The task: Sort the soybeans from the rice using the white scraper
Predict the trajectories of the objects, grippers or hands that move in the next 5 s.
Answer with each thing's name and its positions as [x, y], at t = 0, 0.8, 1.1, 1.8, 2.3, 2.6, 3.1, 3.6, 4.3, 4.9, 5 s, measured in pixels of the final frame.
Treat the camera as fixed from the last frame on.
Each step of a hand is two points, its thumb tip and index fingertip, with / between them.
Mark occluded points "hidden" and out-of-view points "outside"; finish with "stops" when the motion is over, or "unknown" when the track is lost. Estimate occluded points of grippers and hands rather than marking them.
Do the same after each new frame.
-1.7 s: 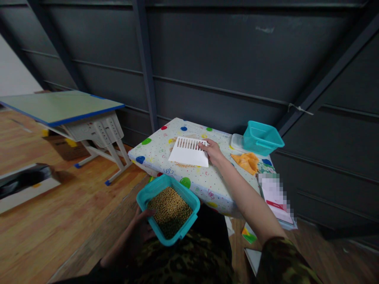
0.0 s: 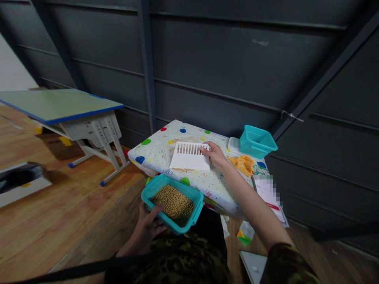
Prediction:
white slotted scraper: [191, 156] [193, 175] [215, 153] [206, 147] [204, 149] [204, 148] [203, 149] [205, 153] [209, 155] stops
right hand: [198, 149]/[201, 148] [204, 174]/[204, 173] [225, 154]/[227, 154] [215, 143]/[218, 144] [212, 143]/[215, 145] [212, 143]/[215, 144] [211, 143]/[214, 144] [214, 146]/[217, 147] [217, 148]/[219, 149] stops

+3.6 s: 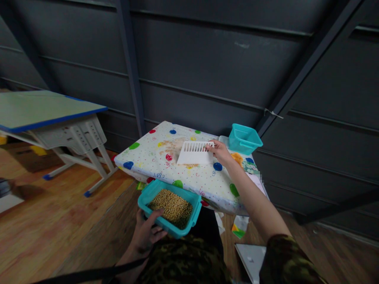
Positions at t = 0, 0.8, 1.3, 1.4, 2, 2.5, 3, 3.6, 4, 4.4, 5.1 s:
white slotted scraper: [196, 153] [200, 155] [200, 156] [200, 157] [202, 158] [218, 161] [218, 166] [220, 169] [220, 171] [218, 172] [233, 173]
teal tub of soybeans: [169, 207] [169, 206] [169, 206] [170, 207] [174, 209] [177, 210] [180, 211] stops
left hand: [162, 207]/[151, 207] [162, 206]/[150, 206] [162, 207]/[151, 207] [163, 208]/[151, 207] [167, 209]/[154, 209] [171, 210]/[158, 209] [173, 210]/[161, 208] stops
right hand: [204, 146]/[207, 146] [207, 148]/[209, 148] [208, 149]/[210, 149] [208, 150]/[211, 149] [209, 151]/[212, 150] [225, 154]/[230, 154] [226, 160]/[231, 158] [226, 162]/[231, 160] [227, 163]/[231, 162] [225, 166]/[229, 166] [244, 166]/[247, 167]

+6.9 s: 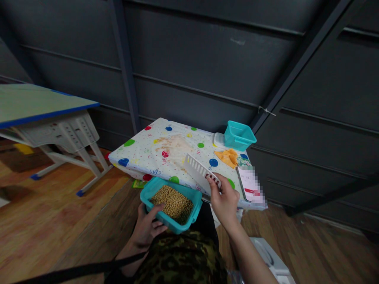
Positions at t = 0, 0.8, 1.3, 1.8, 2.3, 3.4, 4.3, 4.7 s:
white slotted scraper: [201, 174] [197, 174] [194, 176] [211, 171] [208, 171] [211, 175] [207, 180] [202, 181]
right hand: [211, 178]/[209, 175] [207, 177]/[205, 176] [204, 180]/[201, 178] [220, 172]/[221, 171] [216, 170]/[217, 170] [222, 175]/[223, 175] [219, 180]/[219, 179] [214, 181]/[213, 181]

